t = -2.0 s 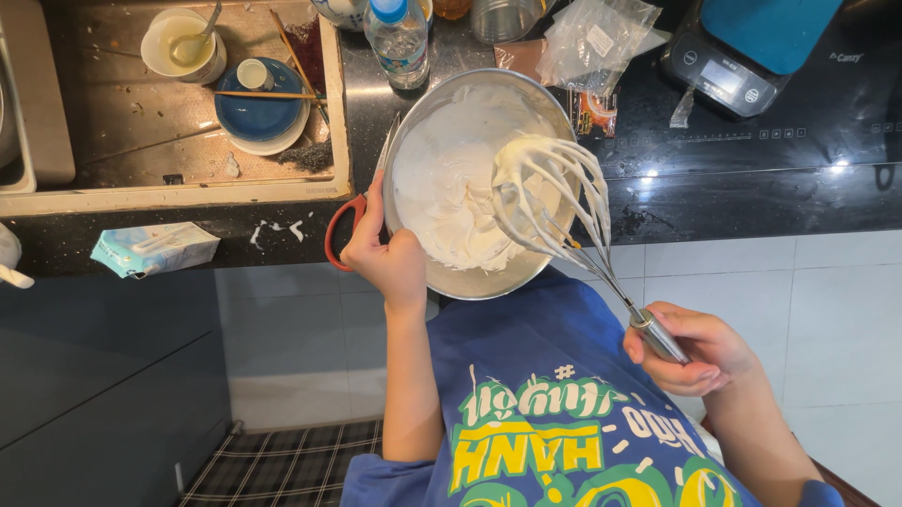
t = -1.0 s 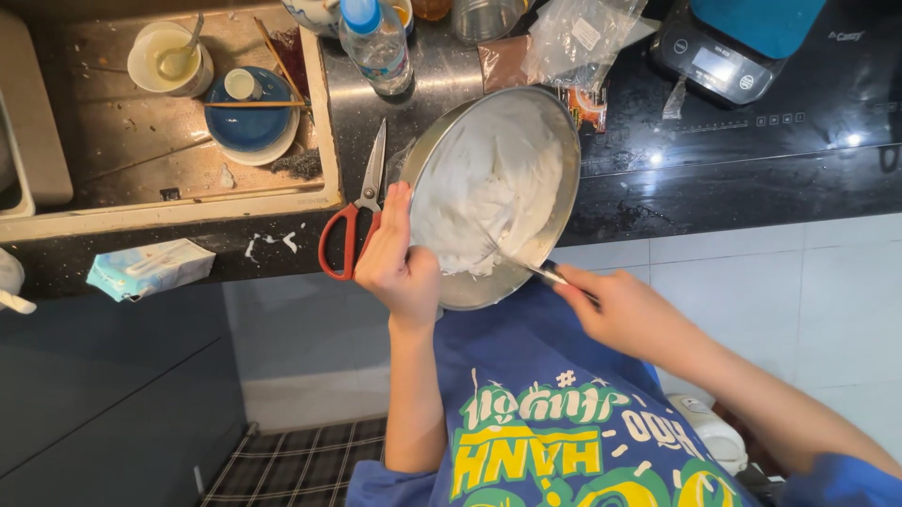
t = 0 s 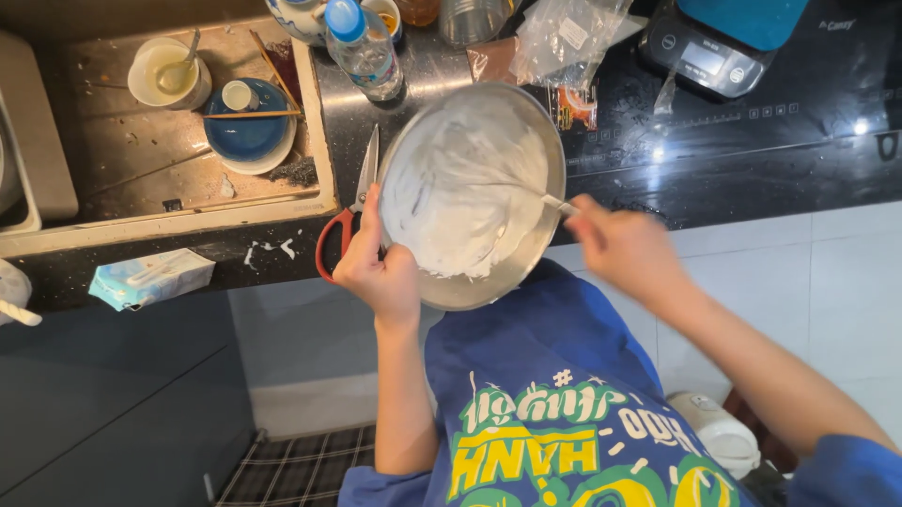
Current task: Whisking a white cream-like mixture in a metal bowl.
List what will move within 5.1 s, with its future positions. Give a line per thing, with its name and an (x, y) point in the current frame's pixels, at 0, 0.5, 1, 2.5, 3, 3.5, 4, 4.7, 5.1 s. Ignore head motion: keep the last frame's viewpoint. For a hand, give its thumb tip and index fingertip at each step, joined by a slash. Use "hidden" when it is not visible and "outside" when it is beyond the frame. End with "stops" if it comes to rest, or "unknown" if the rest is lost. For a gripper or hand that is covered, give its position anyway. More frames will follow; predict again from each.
metal mixing bowl: (471, 196) (474, 196) (483, 201) (476, 207) (469, 218) (466, 218) (453, 218) (463, 225) (461, 221)
metal balloon whisk: (543, 197) (546, 223) (545, 229) (540, 239) (555, 273) (540, 213) (550, 271) (572, 258) (575, 249)
left hand: (384, 250)/(369, 185) (387, 245)/(375, 183) (393, 251)/(383, 187) (407, 267)/(393, 210) (393, 258)/(383, 202) (396, 266)/(388, 205) (377, 265)/(362, 205) (380, 268)/(370, 208) (373, 263)/(358, 202)
right hand: (572, 223)/(575, 208) (575, 244)/(572, 231) (589, 250)/(577, 221) (574, 247)/(565, 231) (585, 288)/(585, 279) (585, 233)/(576, 234) (583, 271)/(583, 276) (604, 277)/(601, 268) (613, 259)/(611, 251)

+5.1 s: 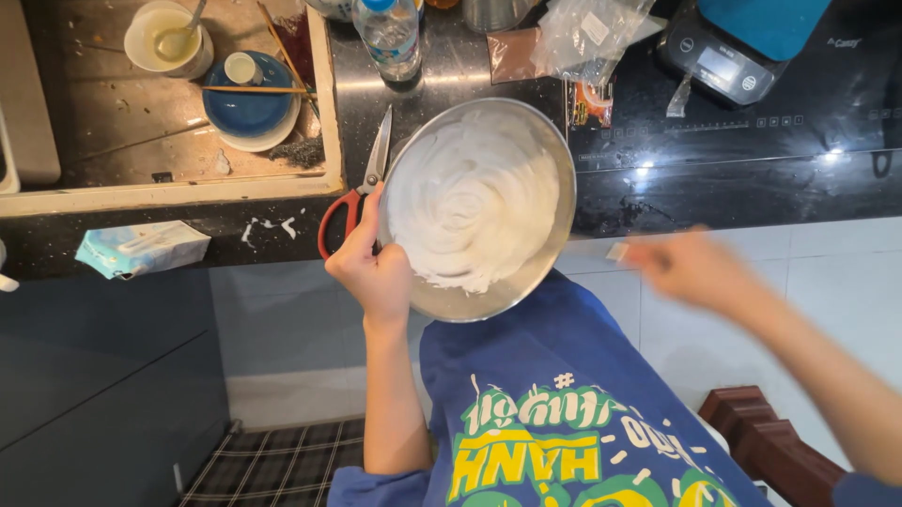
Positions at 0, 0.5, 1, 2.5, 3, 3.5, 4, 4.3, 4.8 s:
metal mixing bowl: (478, 210) (483, 200) (483, 208) (468, 190) (467, 187) (467, 188) stops
metal balloon whisk: (585, 248) (559, 181) (549, 207) (586, 253) (592, 258) (588, 255) (548, 222) (550, 216) (527, 272)
right hand: (623, 260)/(621, 251) (599, 204)/(601, 182) (596, 238)/(590, 215) (648, 288)/(647, 337) (662, 297)/(658, 349) (660, 294)/(651, 347) (594, 244)/(594, 243) (587, 235)/(594, 238) (561, 294)/(559, 287)

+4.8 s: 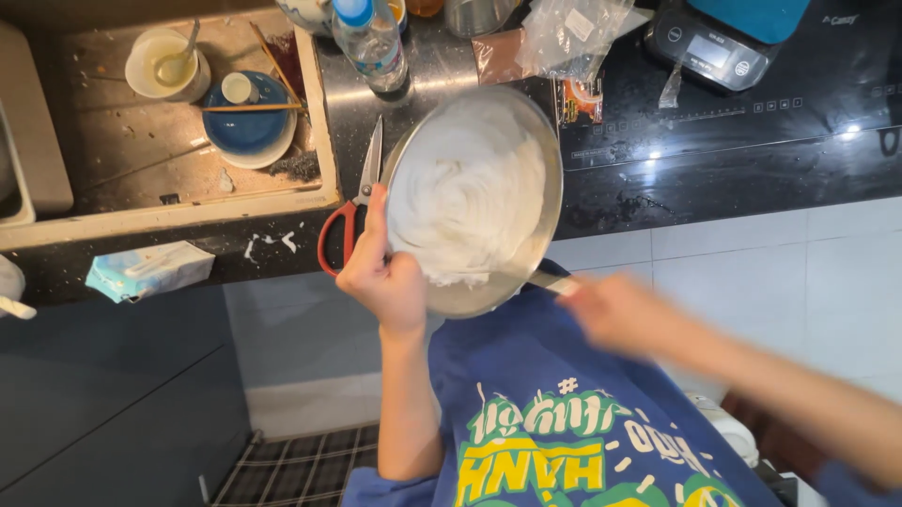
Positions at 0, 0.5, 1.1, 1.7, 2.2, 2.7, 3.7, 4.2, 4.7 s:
metal mixing bowl: (472, 200) (470, 205) (477, 203) (477, 215) (479, 208) (486, 200) (466, 213) (467, 217) (466, 221)
metal balloon whisk: (533, 276) (529, 239) (549, 160) (567, 185) (560, 242) (555, 192) (512, 294) (534, 207) (511, 293)
left hand: (393, 256)/(378, 188) (394, 261)/(377, 193) (399, 253)/(391, 192) (387, 260)/(373, 196) (395, 256)/(377, 192) (408, 250)/(397, 186) (401, 278)/(385, 219) (403, 278)/(387, 219) (395, 276)/(383, 219)
right hand: (568, 296)/(566, 289) (554, 252)/(566, 257) (593, 180)/(620, 171) (601, 215)/(597, 211) (593, 250)/(595, 242) (608, 242)/(603, 235) (559, 300)/(558, 342) (589, 246)/(576, 224) (588, 293)/(581, 297)

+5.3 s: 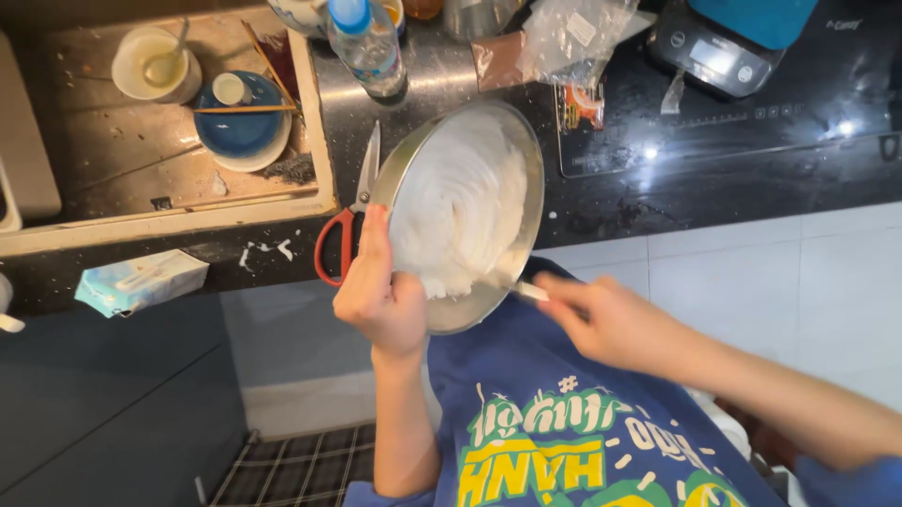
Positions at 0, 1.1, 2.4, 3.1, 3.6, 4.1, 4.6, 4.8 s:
metal mixing bowl: (458, 215) (456, 218) (468, 183) (473, 187) (466, 185) (459, 190) stops
metal balloon whisk: (510, 283) (536, 158) (608, 261) (545, 245) (517, 238) (495, 218) (495, 224) (471, 238)
left hand: (384, 272)/(373, 207) (392, 288)/(385, 225) (395, 265)/(352, 215) (400, 270)/(356, 213) (390, 264)/(348, 223) (464, 192)/(419, 109) (440, 184)/(363, 109) (434, 178)/(356, 106)
right hand: (564, 291)/(549, 279) (608, 174)/(610, 159) (674, 305)/(657, 343) (641, 287)/(603, 251) (577, 209)/(530, 162) (587, 163)/(477, 39) (606, 172)/(472, 77) (568, 230)/(466, 117)

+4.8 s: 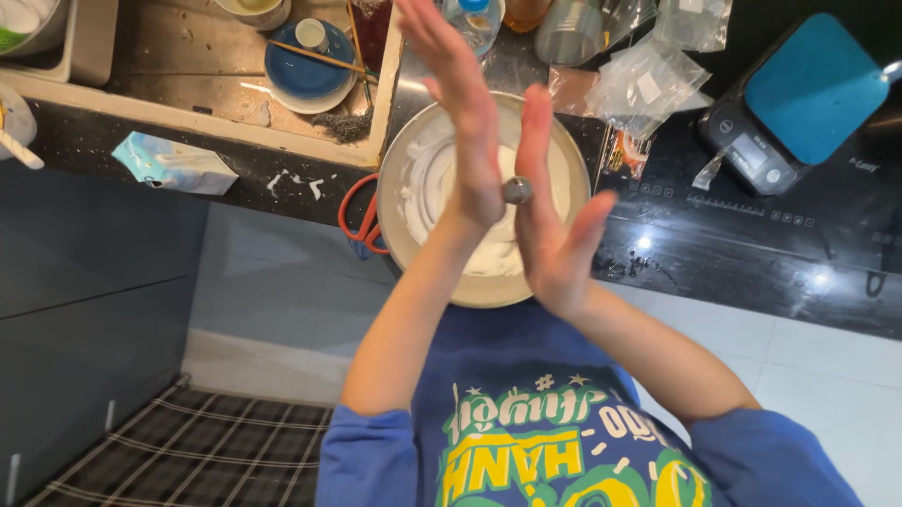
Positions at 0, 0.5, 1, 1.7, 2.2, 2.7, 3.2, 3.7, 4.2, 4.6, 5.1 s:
metal mixing bowl: (483, 199) (483, 199) (483, 199) (483, 199) (483, 199) (483, 199) (484, 176) (481, 172) (478, 181) (472, 180) (459, 178)
metal balloon whisk: (514, 192) (538, 218) (432, 244) (446, 127) (470, 133) (528, 167) (480, 199) (480, 188) (522, 183) (515, 219) (514, 236)
left hand: (503, 124)/(454, 44) (500, 170)/(456, 102) (360, 226)/(331, 135) (400, 111)/(371, 22) (436, 60)/(414, 7) (372, 194)/(313, 143) (390, 198)/(368, 150) (383, 198)/(360, 148) (376, 172)/(391, 138) (373, 186)/(379, 122) (364, 215)/(356, 140)
right hand: (614, 191)/(543, 88) (601, 170)/(519, 88) (499, 194)/(401, 135) (575, 41)/outside (515, 77)/(474, 4) (531, 166)/(557, 165) (492, 206)/(516, 207) (485, 212)/(502, 206) (593, 183)/(577, 167) (548, 236)/(547, 217) (552, 259)/(555, 251)

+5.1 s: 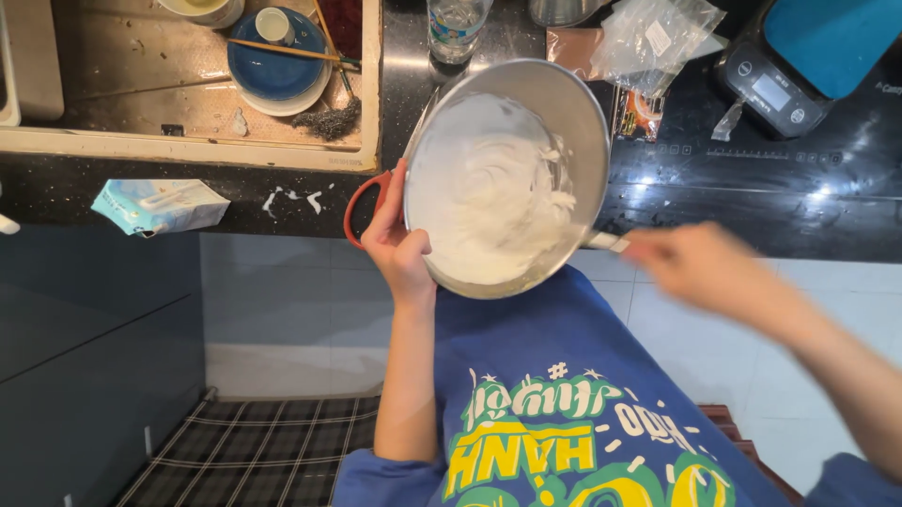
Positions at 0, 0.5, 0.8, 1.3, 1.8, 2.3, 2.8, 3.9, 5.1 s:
metal mixing bowl: (506, 179) (513, 194) (516, 203) (525, 190) (531, 206) (529, 210) (535, 216) stops
metal balloon whisk: (578, 234) (566, 231) (569, 234) (564, 253) (580, 260) (621, 213) (606, 162) (603, 243) (599, 271)
left hand: (425, 241)/(401, 162) (450, 279)/(410, 194) (410, 152)/(403, 90) (449, 249)/(433, 155) (461, 265)/(429, 178) (462, 285)/(424, 201) (483, 281)/(459, 199) (467, 287)/(430, 210) (469, 277)/(442, 190)
right hand: (627, 255)/(623, 243) (601, 275)/(605, 258) (606, 274)/(606, 254) (580, 278)/(570, 246) (630, 281)/(614, 262) (670, 249)/(663, 239) (665, 186)/(667, 159) (660, 263)/(644, 259) (645, 295)/(647, 261)

